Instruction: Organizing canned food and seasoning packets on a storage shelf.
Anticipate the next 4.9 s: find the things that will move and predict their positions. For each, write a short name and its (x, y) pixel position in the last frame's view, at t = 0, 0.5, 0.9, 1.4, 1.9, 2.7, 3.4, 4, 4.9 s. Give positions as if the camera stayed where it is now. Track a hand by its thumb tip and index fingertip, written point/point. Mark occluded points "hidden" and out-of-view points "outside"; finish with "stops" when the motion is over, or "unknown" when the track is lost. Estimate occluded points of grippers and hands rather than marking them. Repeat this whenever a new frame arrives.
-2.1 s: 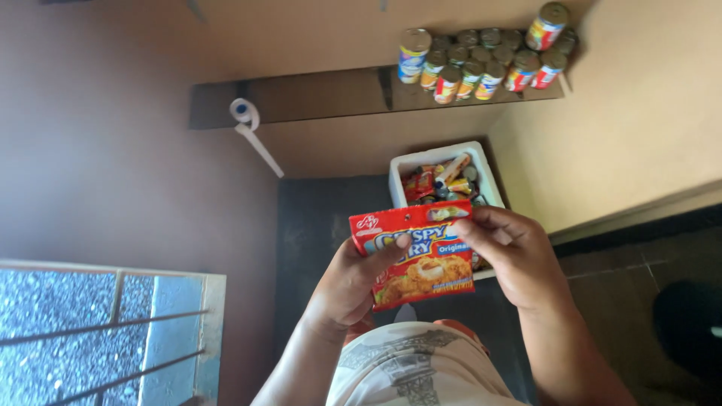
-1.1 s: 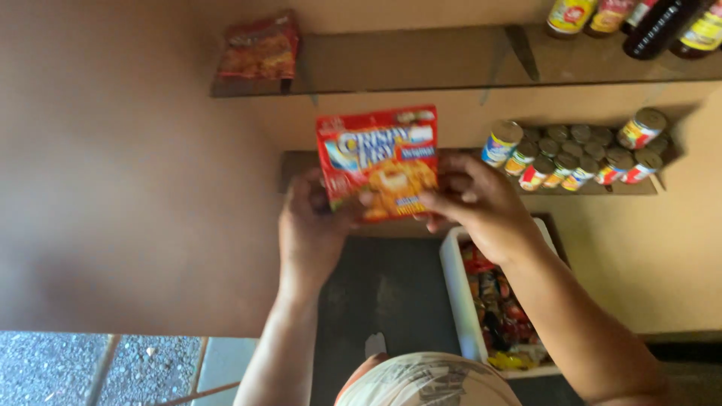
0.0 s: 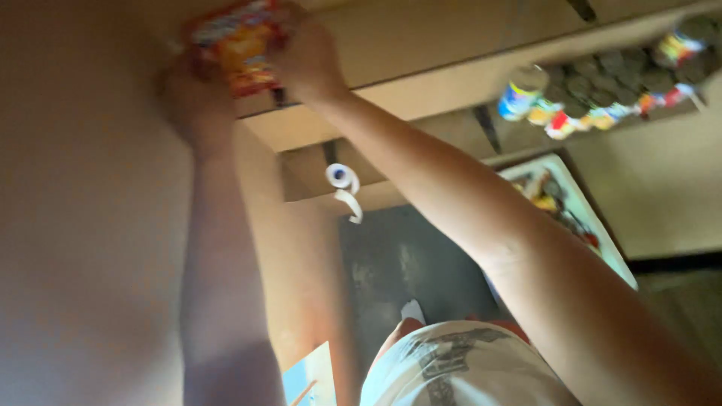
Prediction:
red Crispy Fry packet: (239, 43) (254, 107) stops
red Crispy Fry packet: (487, 203) (487, 203) (487, 203) (487, 203) (469, 216) (487, 216) (391, 249) (367, 244) (361, 253)
left hand: (194, 79)/(188, 74) (302, 142)/(276, 130) (473, 258)/(471, 249) (474, 276)/(473, 269) (470, 284)/(469, 276) (493, 250)/(482, 238) (384, 251)/(383, 247) (353, 221)/(344, 218) (344, 215)/(346, 222)
right hand: (269, 42)/(260, 18) (395, 214)/(390, 187) (524, 264)/(525, 258) (486, 224)/(484, 219) (476, 237)/(475, 235) (506, 236)/(509, 231) (406, 206)/(406, 206) (355, 200)/(339, 195) (373, 208)/(367, 199)

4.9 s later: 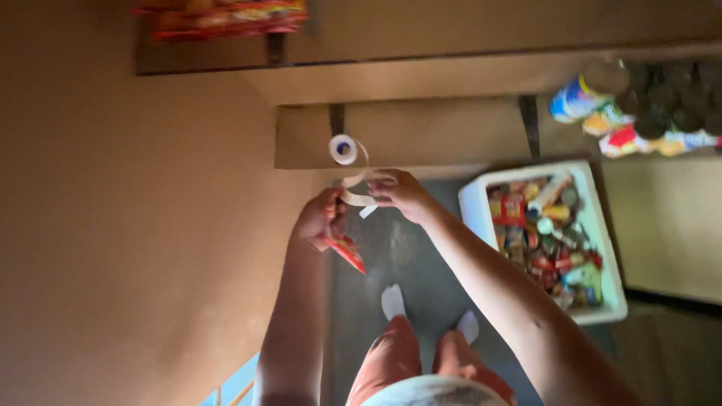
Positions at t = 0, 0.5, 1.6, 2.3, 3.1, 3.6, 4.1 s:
red Crispy Fry packet: (345, 248) (339, 244) (365, 250) (365, 257) (367, 237) (367, 234) (363, 221)
left hand: (335, 187)/(337, 198) (330, 197)/(337, 205) (362, 192)/(363, 192) (366, 193)/(366, 186) (357, 172)/(368, 180) (364, 170)/(372, 180) (356, 166)/(363, 173)
right hand: (373, 187)/(369, 172) (362, 178)/(360, 172) (365, 171)/(363, 165) (370, 184)/(364, 179) (376, 171)/(373, 169) (381, 168)/(377, 166) (384, 159)/(382, 155)

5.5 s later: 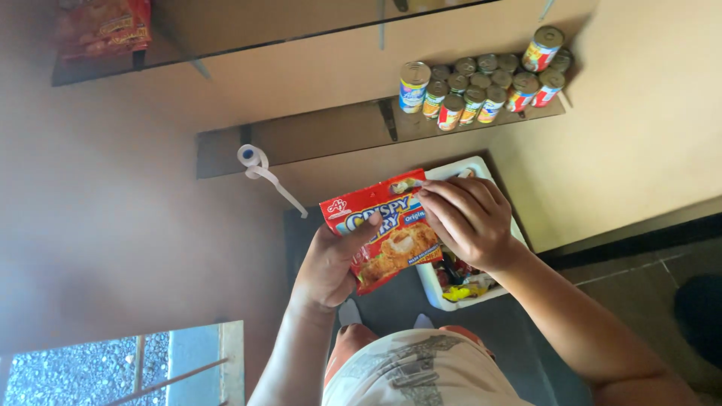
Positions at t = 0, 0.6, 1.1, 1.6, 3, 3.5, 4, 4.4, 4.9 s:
red Crispy Fry packet: (384, 231) (421, 257) (421, 258) (345, 210) (150, 35) hidden hidden hidden hidden
left hand: (372, 220)/(379, 205) (412, 248)/(417, 229) (412, 253)/(416, 234) (322, 235)/(316, 205) (252, 72)/(248, 63) (375, 191)/(375, 183) (429, 263)/(425, 258) (425, 256)/(424, 253) (419, 233)/(421, 228)
right hand: (424, 202)/(424, 192) (468, 232)/(464, 220) (456, 221)/(454, 210) (382, 167)/(381, 163) (238, 103)/(231, 86) (427, 234)/(428, 225) (451, 266)/(449, 260) (425, 235)/(424, 230) (438, 230)/(439, 224)

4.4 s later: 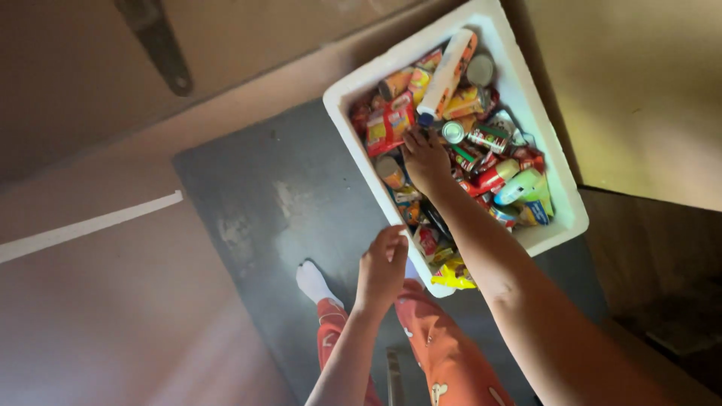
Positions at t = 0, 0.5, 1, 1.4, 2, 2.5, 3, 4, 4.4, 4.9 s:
red Crispy Fry packet: (390, 124) (346, 231) outside outside outside outside outside outside outside outside
left hand: (404, 240)/(403, 227) (380, 249)/(388, 219) (195, 369)/(197, 342) outside/(33, 369) (53, 321)/(103, 315) (44, 326)/(46, 301) outside outside outside/(1, 333) (32, 280)/(65, 266)
right hand: (407, 156)/(406, 144) (428, 222)/(430, 205) (288, 294)/(281, 275) (17, 333)/(3, 302) (111, 219)/(71, 186) (55, 293)/(46, 278) outside outside outside (64, 322)/(76, 301)

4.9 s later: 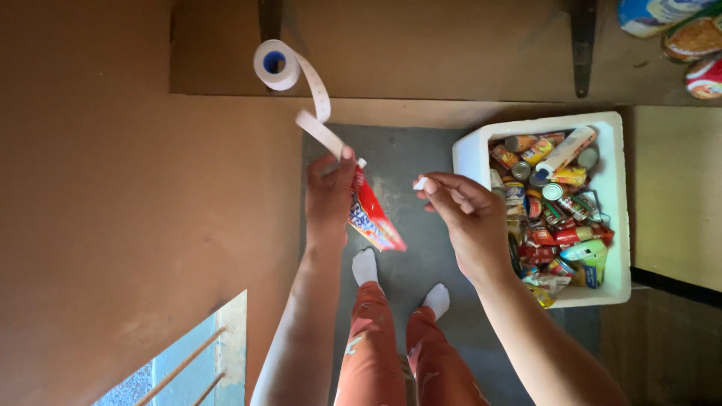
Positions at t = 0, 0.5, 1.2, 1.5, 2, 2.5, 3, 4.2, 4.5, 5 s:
red Crispy Fry packet: (372, 214) (427, 296) outside outside outside outside outside hidden hidden hidden
white price label roll: (275, 64) (306, 74) stops
left hand: (348, 154)/(340, 156) (415, 288)/(422, 262) outside outside outside outside outside unknown
right hand: (431, 187)/(425, 180) (573, 324)/(580, 307) unknown

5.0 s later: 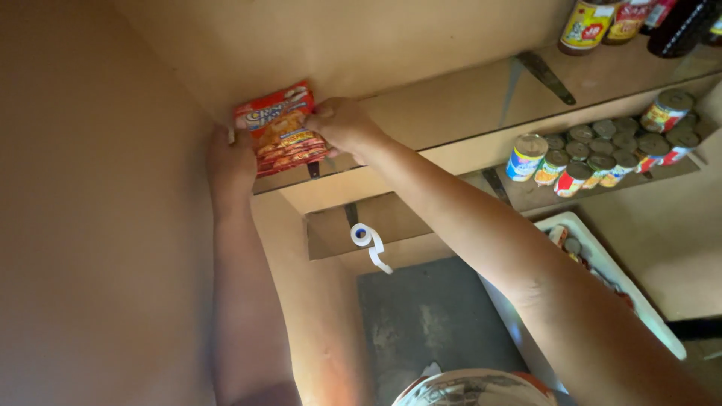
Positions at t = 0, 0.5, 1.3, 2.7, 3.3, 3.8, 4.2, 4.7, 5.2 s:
red Crispy Fry packet: (278, 122) (269, 127) (272, 131) hidden hidden hidden hidden hidden (324, 138)
red Nescafe coffee sachet: hidden hidden hidden (597, 303) (565, 305) (574, 291) (639, 280) (660, 274) (634, 264)
left hand: (242, 119)/(234, 132) (237, 127)/(224, 128) (262, 158)/(248, 141) (568, 345)/(563, 337) (543, 348)/(539, 344) (541, 327)/(531, 318) (588, 294)/(583, 284) (601, 276)/(592, 280) (601, 272)/(583, 266)
right hand: (302, 118)/(308, 121) (300, 125)/(305, 126) (330, 134)/(334, 116) (602, 375)/(601, 375) (545, 330)/(551, 317) (562, 321)/(556, 309) (631, 313)/(630, 273) (684, 265)/(680, 264) (666, 256)/(658, 245)

